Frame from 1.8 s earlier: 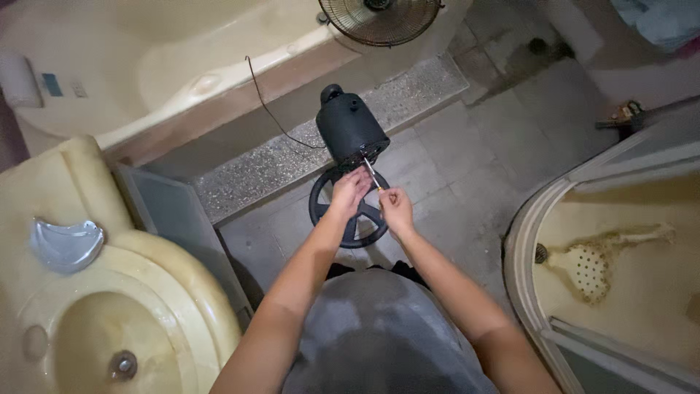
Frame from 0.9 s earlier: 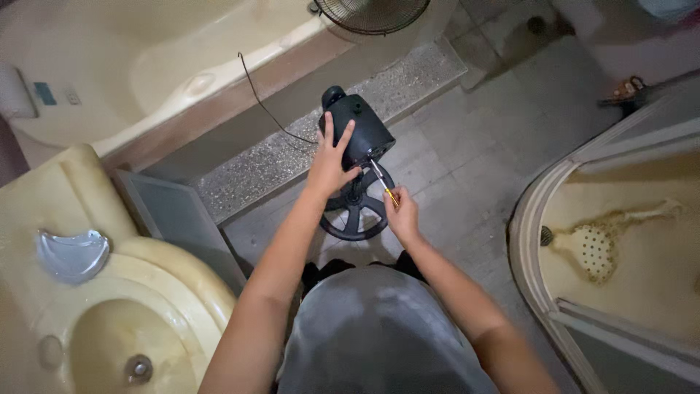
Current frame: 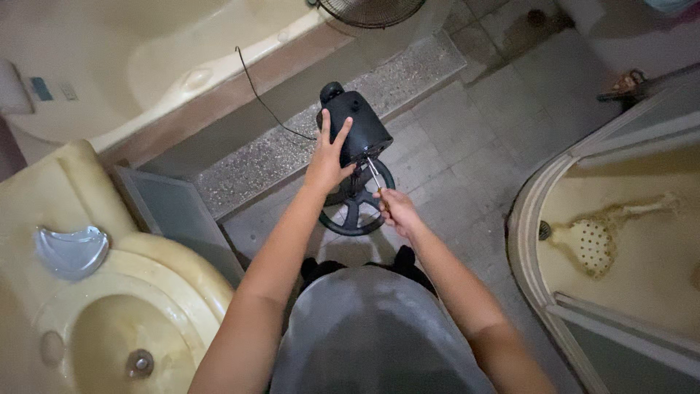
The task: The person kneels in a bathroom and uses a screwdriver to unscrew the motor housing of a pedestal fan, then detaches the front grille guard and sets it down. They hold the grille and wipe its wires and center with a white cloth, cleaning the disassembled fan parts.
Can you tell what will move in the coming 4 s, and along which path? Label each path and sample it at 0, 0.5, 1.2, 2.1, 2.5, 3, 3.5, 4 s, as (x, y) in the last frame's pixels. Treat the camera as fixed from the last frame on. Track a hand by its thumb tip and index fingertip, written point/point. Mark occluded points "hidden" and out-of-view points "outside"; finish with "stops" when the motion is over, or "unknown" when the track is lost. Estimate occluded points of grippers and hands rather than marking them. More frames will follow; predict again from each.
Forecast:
right hand: (383, 188)/(375, 196) (383, 195)/(391, 195) (381, 184)/(376, 192) (385, 190)/(387, 191) (385, 180)/(381, 189) (378, 189)/(386, 187) (381, 184)/(385, 188) (382, 177)/(375, 187)

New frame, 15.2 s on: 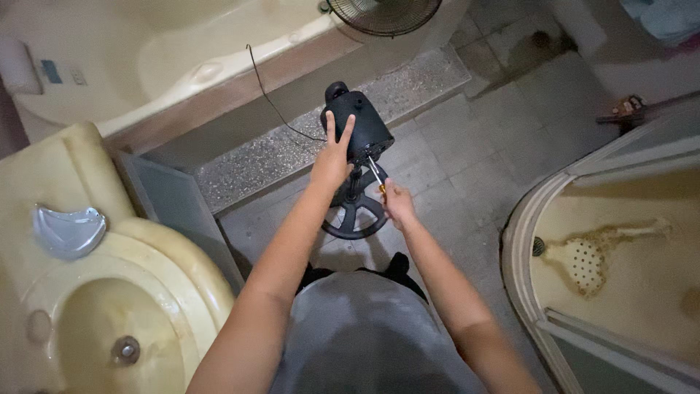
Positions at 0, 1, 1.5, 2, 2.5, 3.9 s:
right hand: (385, 178)/(375, 190) (385, 181)/(377, 189) (375, 185)/(376, 178) (378, 182)/(376, 178) (384, 182)/(381, 186) (372, 181)/(369, 175)

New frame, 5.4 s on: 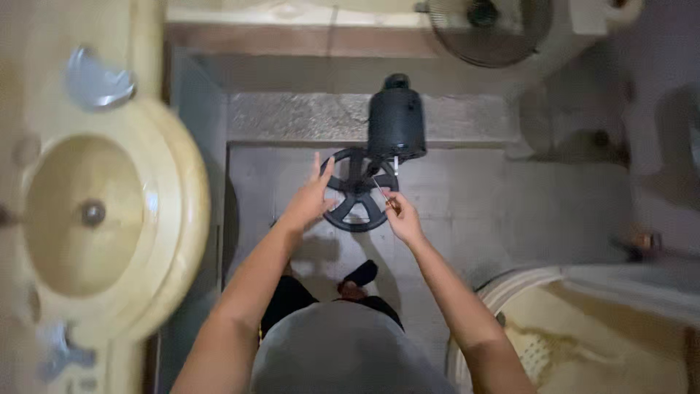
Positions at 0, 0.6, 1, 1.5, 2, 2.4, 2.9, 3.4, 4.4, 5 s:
yellow-handled screwdriver: (384, 196) (229, 224) (107, 331) (64, 384) (71, 382) outside outside hidden hidden hidden
left hand: (332, 205)/(330, 159) (255, 245)/(238, 221) (186, 310)/(161, 297) (159, 349)/(129, 350) (166, 349)/(134, 349) (172, 324)/(142, 315) (296, 245)/(293, 219) (433, 219)/(441, 194) (442, 85)/(441, 58) (416, 88)/(401, 72)
right hand: (385, 204)/(383, 193) (284, 193)/(270, 182) (187, 267)/(173, 261) (149, 306)/(139, 307) (152, 312)/(143, 311) (177, 291)/(158, 286) (362, 229)/(364, 211) (486, 226)/(501, 205) (524, 96)/(536, 71) (501, 80)/(515, 83)

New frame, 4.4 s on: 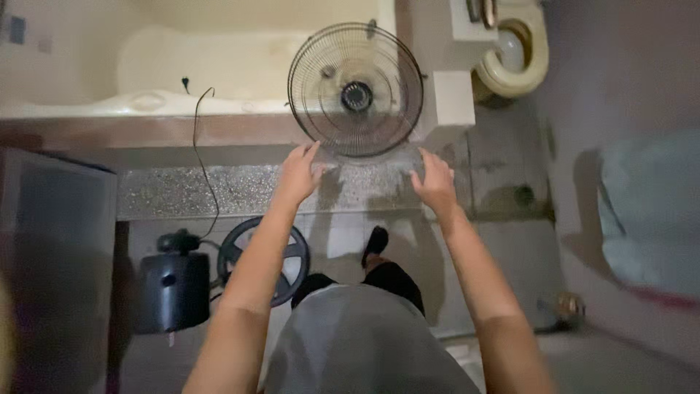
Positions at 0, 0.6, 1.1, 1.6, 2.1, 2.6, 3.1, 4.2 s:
rear wire fan grille with open center ring: (357, 94) (357, 94) (356, 98) (357, 98) (318, 105) (165, 97) (233, 57) (273, 71)
left hand: (322, 169)/(316, 143) (310, 162)/(295, 146) (311, 147)/(308, 145) (308, 144)/(314, 144) (279, 157)/(285, 156) (205, 180)/(183, 178) (255, 154)/(240, 149) (278, 182)/(260, 167)
right hand: (413, 174)/(423, 149) (409, 144)/(424, 146) (412, 150)/(418, 155) (423, 141)/(425, 136) (424, 135)/(424, 133) (421, 127)/(415, 128) (413, 133)/(412, 133) (414, 140)/(423, 140)

